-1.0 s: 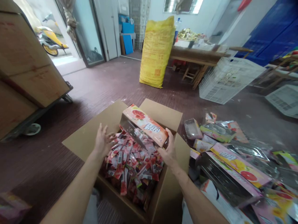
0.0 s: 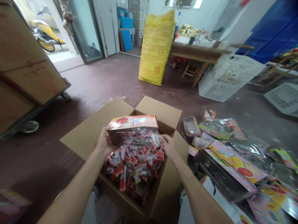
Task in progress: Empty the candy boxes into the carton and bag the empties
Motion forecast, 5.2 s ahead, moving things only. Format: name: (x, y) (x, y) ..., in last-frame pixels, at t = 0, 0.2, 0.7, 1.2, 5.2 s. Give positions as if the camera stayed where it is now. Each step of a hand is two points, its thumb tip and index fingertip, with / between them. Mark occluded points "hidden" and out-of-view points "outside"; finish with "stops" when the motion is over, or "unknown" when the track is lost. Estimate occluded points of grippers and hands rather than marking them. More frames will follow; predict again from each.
orange grapefruit candy box: (134, 131) (134, 131) (122, 132) (123, 117) hidden
small pink candy packet: hidden (163, 139) (170, 137) hidden hidden
left hand: (111, 128)/(116, 131) (110, 128)/(113, 131) (97, 132)/(106, 133) (90, 126)/(109, 126) outside/(14, 180)

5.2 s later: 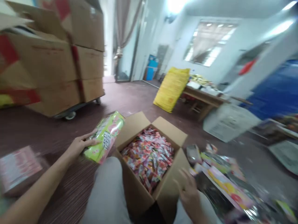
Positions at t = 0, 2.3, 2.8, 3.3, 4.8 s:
green and pink candy box: (105, 137) (153, 148) (155, 151) (154, 138) (161, 139)
right hand: (168, 174)/(169, 165) (164, 141)/(159, 147) (171, 146)/(173, 153) (159, 150)/(164, 144) (182, 142)/(173, 140)

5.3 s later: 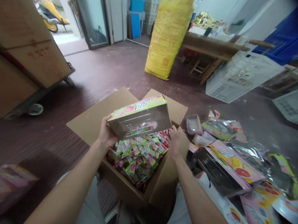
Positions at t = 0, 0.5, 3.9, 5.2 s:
green and pink candy box: (140, 118) (146, 122) (257, 146) (257, 146)
orange grapefruit candy box: hidden hidden (140, 167) (142, 144)
left hand: (114, 116)/(123, 112) (110, 114)/(118, 110) (132, 166)/(140, 156) (128, 124)/(129, 126)
right hand: (178, 131)/(171, 125) (139, 144)/(142, 140) (137, 183)/(141, 170) unknown

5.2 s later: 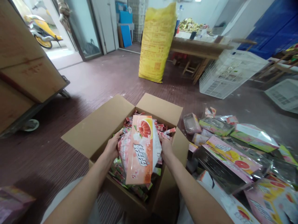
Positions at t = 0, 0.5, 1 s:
orange grapefruit candy box: (140, 149) (140, 141) (141, 136)
left hand: (124, 130)/(125, 132) (127, 127)/(128, 125) (126, 128)/(132, 127)

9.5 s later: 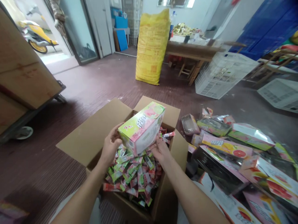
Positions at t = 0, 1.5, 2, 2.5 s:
green and pink candy box: (142, 129) (134, 151) (122, 138) (113, 128)
left hand: (124, 136)/(125, 125) (109, 138)/(112, 134) unknown

